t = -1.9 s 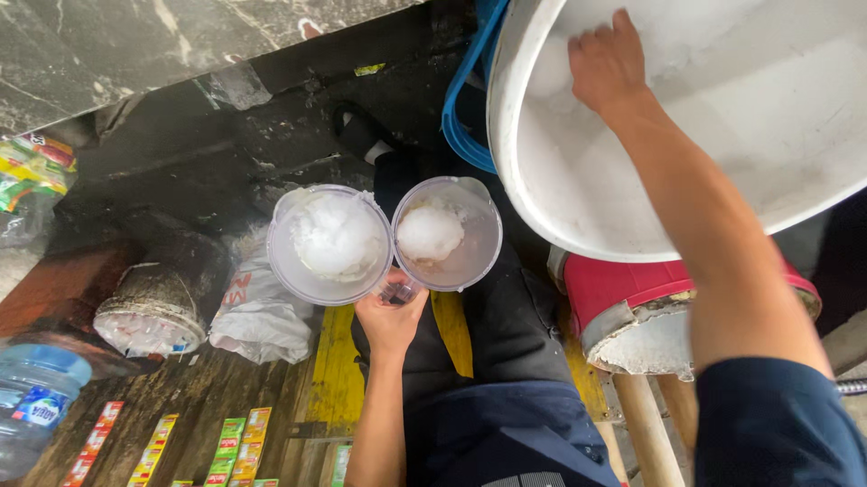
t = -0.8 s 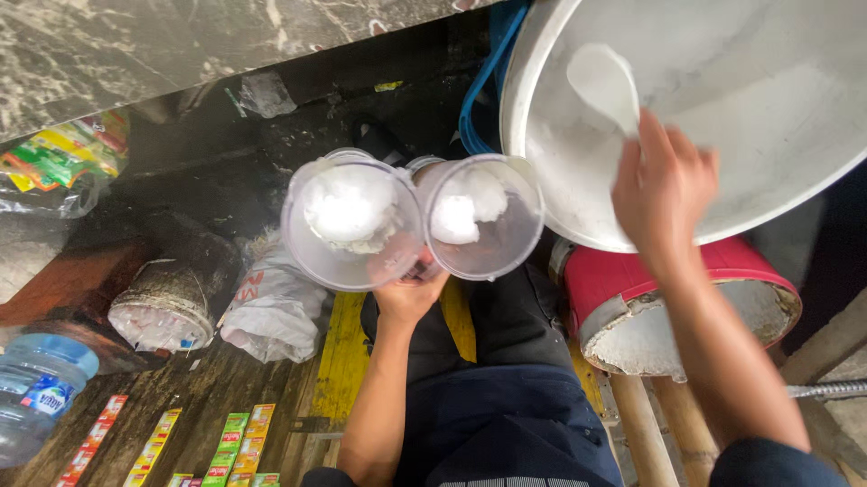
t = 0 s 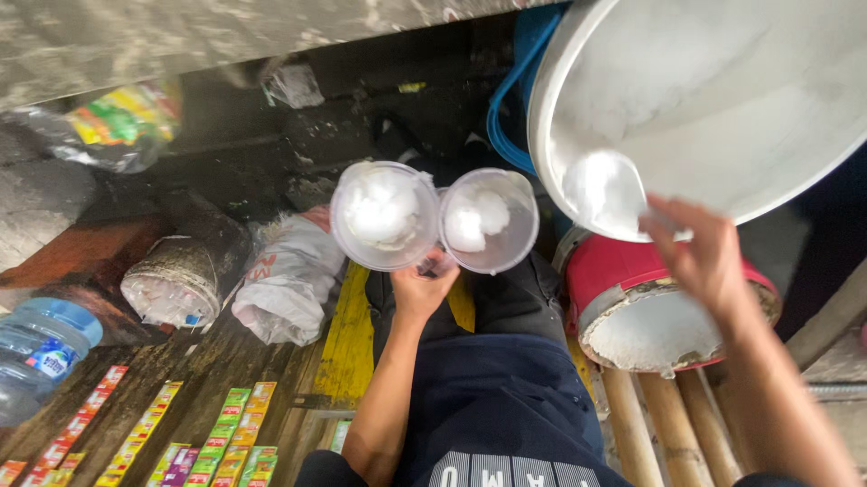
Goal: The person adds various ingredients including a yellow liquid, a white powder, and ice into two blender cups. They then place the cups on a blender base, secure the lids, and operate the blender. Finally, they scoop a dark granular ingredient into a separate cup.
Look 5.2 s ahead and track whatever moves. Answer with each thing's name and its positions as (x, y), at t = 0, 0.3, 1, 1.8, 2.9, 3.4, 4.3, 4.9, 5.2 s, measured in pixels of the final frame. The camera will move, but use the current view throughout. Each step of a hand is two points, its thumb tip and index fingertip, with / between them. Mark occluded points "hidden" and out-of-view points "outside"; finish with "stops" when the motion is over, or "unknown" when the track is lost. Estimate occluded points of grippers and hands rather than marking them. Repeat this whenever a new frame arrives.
clear blender cup with pale mix: (385, 216) (428, 213) (186, 369) outside outside outside outside outside outside
clear blender cup with brown mix: (488, 221) (543, 237) (180, 341) outside outside stops
white ice scoop: (610, 192) (627, 203) hidden hidden hidden hidden hidden hidden hidden
left hand: (455, 262)/(443, 259) (496, 269)/(479, 258) (226, 356)/(225, 358) outside outside outside outside outside outside
right hand: (644, 220)/(648, 195) (656, 253)/(668, 234) (348, 194)/(351, 198) outside outside outside outside outside outside

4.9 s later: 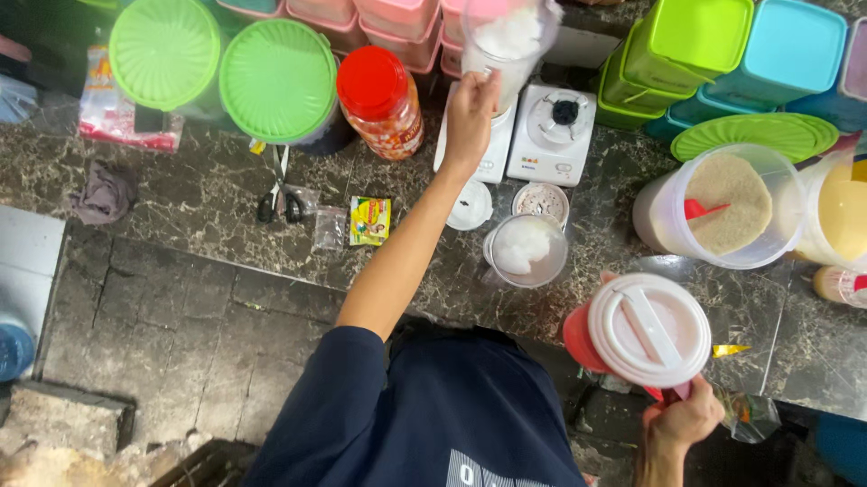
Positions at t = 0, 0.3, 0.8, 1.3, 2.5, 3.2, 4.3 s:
clear blender cup with pale mix: (504, 47) (497, 76) (477, 79) stops
clear blender cup with brown mix: (526, 250) (526, 250) (524, 251) (520, 242) (527, 257) (501, 265) (522, 201)
red pitcher with white lid: (641, 331) (662, 308) (628, 279) (627, 263) (645, 316) (630, 337) (607, 312)
left hand: (495, 76)/(490, 100) (477, 103)/(471, 115) (480, 262)/(490, 223) (412, 263)/(409, 247) (482, 247)/(484, 239) (457, 257)/(454, 268) (485, 219)/(486, 236)
right hand: (698, 372)/(680, 370) (723, 345)/(707, 353) (723, 282)/(714, 305) (712, 273)/(687, 276) (714, 357)/(710, 381) (694, 388)/(671, 386) (664, 345)/(652, 359)

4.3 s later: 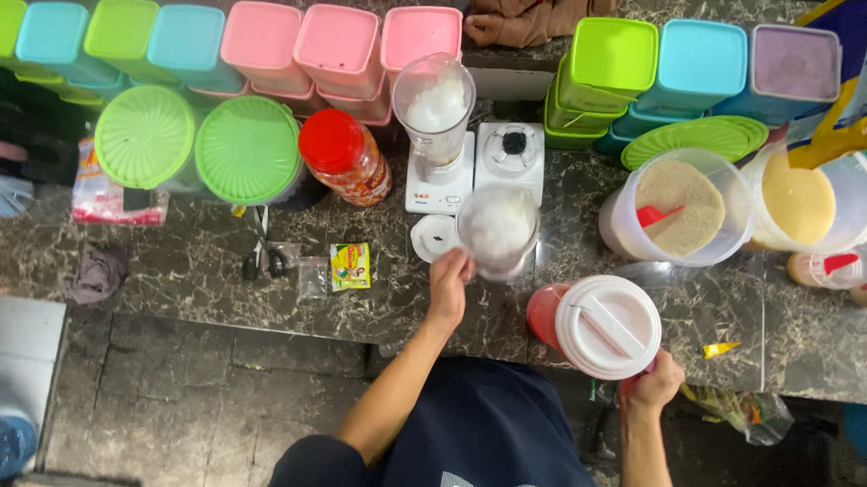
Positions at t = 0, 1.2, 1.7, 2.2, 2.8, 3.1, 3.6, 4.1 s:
clear blender cup with brown mix: (497, 230) (540, 134) stops
red pitcher with white lid: (599, 325) (608, 305) (597, 186) (600, 230) (604, 271) (629, 324) (643, 311) (643, 311)
white blender lid: (433, 238) (433, 238) (433, 238) (433, 238) (433, 238) (438, 262) (384, 246) (447, 115)
white blender lid with stained underside: (505, 236) (505, 236) (505, 236) (505, 236) (505, 236) (505, 236) (519, 250) (531, 244)
left hand: (462, 252)/(466, 267) (468, 258)/(468, 253) (341, 336)/(340, 333) (341, 325)/(342, 325) (420, 266)/(405, 265) (423, 260)/(415, 263) (361, 259)/(354, 236) (455, 141)/(482, 115)
right hand: (658, 350)/(649, 366) (673, 335)/(660, 342) (681, 223)/(662, 246) unknown

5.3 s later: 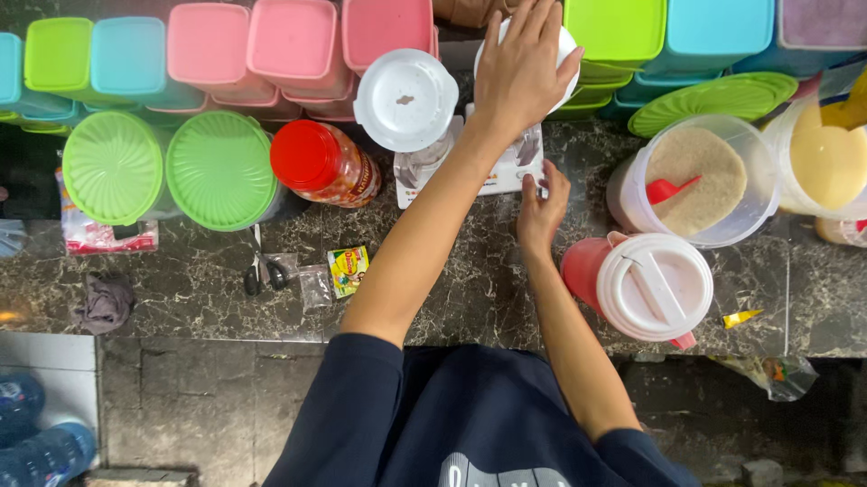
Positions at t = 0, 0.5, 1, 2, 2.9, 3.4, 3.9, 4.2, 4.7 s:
clear blender cup with pale mix: (420, 146) (420, 146) (420, 146) (418, 102) (422, 119) (433, 110) stops
white blender lid: (405, 100) (405, 100) (405, 100) (387, 80) (406, 70) (414, 69) (421, 68) (401, 77) (405, 71)
white blender lid with stained underside: (527, 65) (535, 68) (522, 75) (522, 46) stops
left hand: (577, 52)/(554, 1) (584, 55)/(560, 7) (569, 59)/(550, 13) (360, 66)/(360, 102) (393, 94)/(393, 139) unknown
right hand: (530, 180)/(546, 163) (527, 172)/(542, 153) (510, 224)/(528, 211) (388, 148)/(405, 161) (428, 83)/(436, 48) (463, 181)/(475, 180) (458, 172)/(462, 182) (472, 240)/(476, 236) (526, 311)/(521, 309)

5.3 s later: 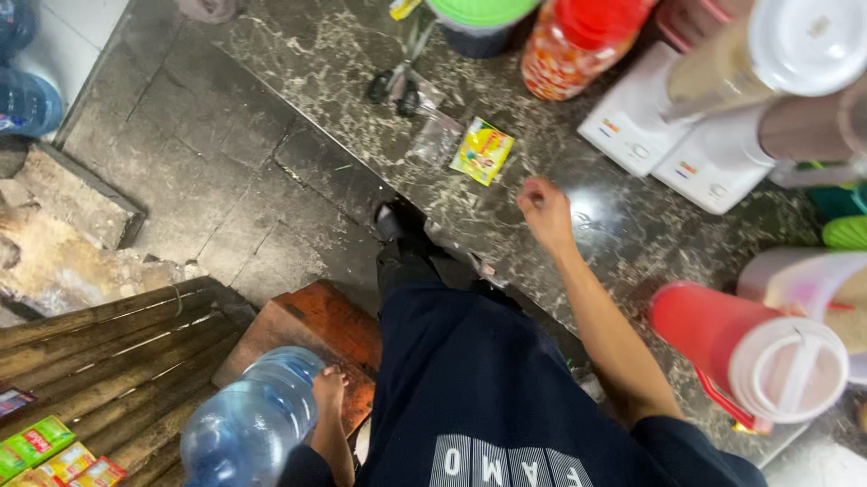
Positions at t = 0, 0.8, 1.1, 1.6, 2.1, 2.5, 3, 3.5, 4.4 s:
yellow powder sachet: (482, 150) (487, 174) (500, 185) (494, 173) (494, 173) (494, 173) (494, 173) (494, 173) (489, 199)
small clear plastic wrapper: (436, 139) (458, 150) (456, 162) (462, 146) (469, 128) (461, 213) (549, 439) outside hidden
small clear plastic wrapper: (425, 97) (425, 97) (425, 97) (434, 95) (470, 101) (471, 214) (556, 442) outside hidden
yellow wrapper strip: (404, 8) (404, 8) (404, 8) (422, 8) (397, 55) (474, 201) (555, 466) hidden hidden
left hand: (344, 356)/(342, 352) (458, 138)/(459, 107) (463, 159)/(466, 155) (418, 44)/(416, 38) (392, 97)/(393, 101) (472, 171)/(479, 181) (546, 382)/(553, 373) (546, 318)/(549, 306) (484, 200)/(488, 175)
right hand: (519, 196)/(527, 179) (475, 171)/(489, 161) (491, 178)/(501, 172) (444, 131)/(453, 112) (465, 135)/(466, 136) (459, 230)/(487, 227) (543, 436)/(546, 437) outside (518, 316)/(526, 304)

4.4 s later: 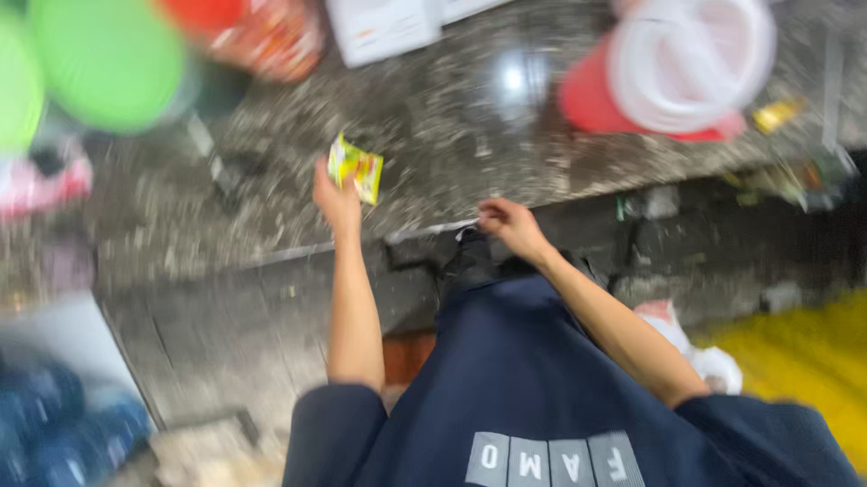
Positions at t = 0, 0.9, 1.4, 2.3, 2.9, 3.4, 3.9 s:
left hand: (348, 173)/(325, 153) (576, 266)/(567, 263) (561, 283)/(554, 274) (350, 403)/(356, 399) (183, 309)/(189, 302) (138, 276)/(141, 270) outside
right hand: (479, 224)/(478, 209) (694, 210)/(690, 209) (798, 207)/(802, 200) (308, 239)/(311, 234) outside outside outside

